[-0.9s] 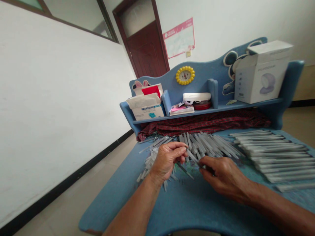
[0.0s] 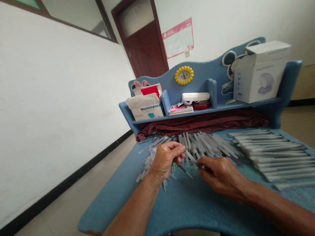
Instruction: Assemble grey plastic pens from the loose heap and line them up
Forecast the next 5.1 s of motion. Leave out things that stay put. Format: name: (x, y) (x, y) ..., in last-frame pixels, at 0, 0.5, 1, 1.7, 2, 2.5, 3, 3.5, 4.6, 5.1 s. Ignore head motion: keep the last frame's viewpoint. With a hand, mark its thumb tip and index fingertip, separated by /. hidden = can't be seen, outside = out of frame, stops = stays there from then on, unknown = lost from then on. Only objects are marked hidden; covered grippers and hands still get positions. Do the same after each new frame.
left hand: (186, 147)/(185, 150) (185, 148)/(187, 148) (186, 149)/(187, 148) (185, 146)/(184, 150) (185, 147)/(183, 154) (185, 150)/(185, 150) (185, 149)/(184, 153) (185, 148)/(182, 156) (185, 148)/(185, 154) (185, 151)/(185, 152)

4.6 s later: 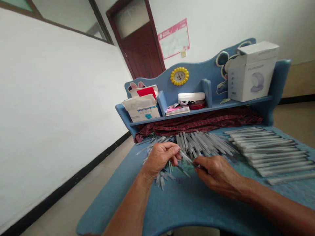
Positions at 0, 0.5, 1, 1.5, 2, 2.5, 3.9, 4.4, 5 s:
left hand: (181, 148)/(181, 153) (181, 151)/(181, 152) (180, 148)/(178, 156) (180, 150)/(180, 153) (178, 150)/(179, 152) (178, 150)/(179, 151) (173, 159)/(176, 160) (175, 162)/(177, 162) (176, 161)/(176, 163)
right hand: (199, 169)/(196, 172) (199, 169)/(194, 171) (198, 168)/(194, 171) (199, 169)/(194, 172) (197, 174)/(196, 178) (195, 174)/(198, 178) (195, 170)/(198, 176) (195, 172)/(199, 178) (195, 173)/(199, 179)

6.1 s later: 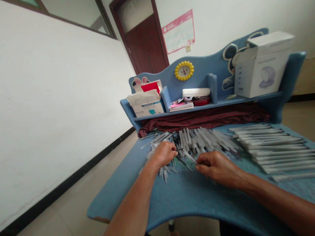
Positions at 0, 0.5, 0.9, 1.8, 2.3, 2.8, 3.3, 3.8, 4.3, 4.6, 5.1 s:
grey plastic pen: (198, 165) (198, 165) (198, 166) (197, 167) (197, 166) (197, 166) (199, 166) (199, 163) (203, 152) (207, 147) (212, 145)
small translucent pen tip: hidden hidden hidden hidden hidden hidden hidden (174, 144) (184, 147) (188, 152) (189, 150)
left hand: (176, 154)/(177, 154) (170, 148)/(172, 151) (165, 148)/(168, 150) (169, 149)/(169, 149) (168, 150)/(170, 151) (168, 152)/(170, 151) (168, 152)/(170, 152) (174, 146)/(175, 143) (187, 149)/(187, 144) (189, 149)/(187, 148) (189, 149)/(189, 147)
right hand: (198, 168)/(201, 174) (198, 168)/(202, 174) (198, 169)/(201, 175) (198, 170)/(201, 176) (198, 170)/(202, 176) (198, 170)/(201, 176) (198, 168)/(201, 174) (196, 166)/(200, 170) (197, 157)/(200, 157) (199, 152)/(200, 150) (201, 150)/(201, 147)

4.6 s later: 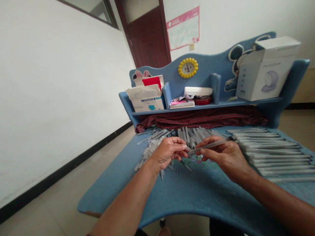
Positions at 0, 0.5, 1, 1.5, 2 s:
grey plastic pen: (207, 146) (212, 145) (214, 141) stops
small translucent pen tip: (187, 150) (188, 148) (191, 151) stops
left hand: (189, 148)/(186, 146) (188, 147)/(188, 145) (193, 152)/(191, 155) (195, 153)/(194, 157) (195, 151)/(193, 155)
right hand: (199, 151)/(199, 149) (201, 149)/(201, 146) (203, 145)/(204, 146) (205, 146)/(206, 147) (204, 144)/(205, 145)

